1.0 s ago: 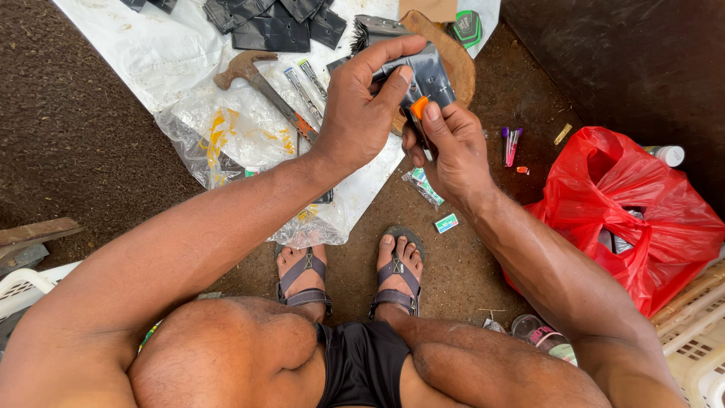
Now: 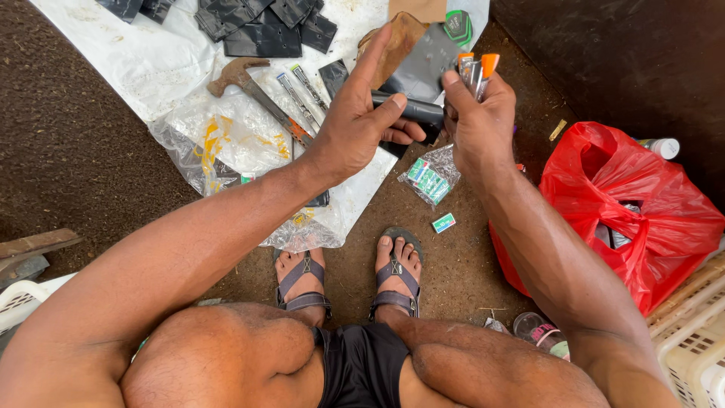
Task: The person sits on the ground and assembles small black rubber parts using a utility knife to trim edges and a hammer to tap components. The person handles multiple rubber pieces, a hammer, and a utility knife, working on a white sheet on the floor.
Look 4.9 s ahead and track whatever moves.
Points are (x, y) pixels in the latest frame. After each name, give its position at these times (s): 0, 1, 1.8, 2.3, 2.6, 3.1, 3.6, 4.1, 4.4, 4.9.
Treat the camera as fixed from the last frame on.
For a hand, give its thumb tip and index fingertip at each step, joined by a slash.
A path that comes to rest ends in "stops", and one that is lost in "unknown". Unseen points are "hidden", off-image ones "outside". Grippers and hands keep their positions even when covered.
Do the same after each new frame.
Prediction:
folded black rubber piece with holes: (415, 93) (417, 100) (392, 76) (396, 81) (397, 86) (402, 91) stops
metal stapler with orange tips: (476, 77) (487, 98) (414, 132) (413, 129) (414, 127) (417, 124) (417, 122) (426, 117) (426, 117) (418, 124)
left hand: (402, 95)/(390, 39) (390, 82)/(411, 70) (376, 56)/(389, 40) (377, 58)/(391, 44) (381, 61)/(394, 49) (391, 71)/(402, 55) stops
right hand: (448, 75)/(450, 82) (449, 85)/(452, 97) (428, 117)/(404, 112) (429, 112)/(411, 112) (430, 109)/(410, 109) (427, 103)/(409, 106) (422, 100)/(412, 109) (438, 94)/(418, 98) (439, 94)/(421, 97) (436, 101)/(411, 108)

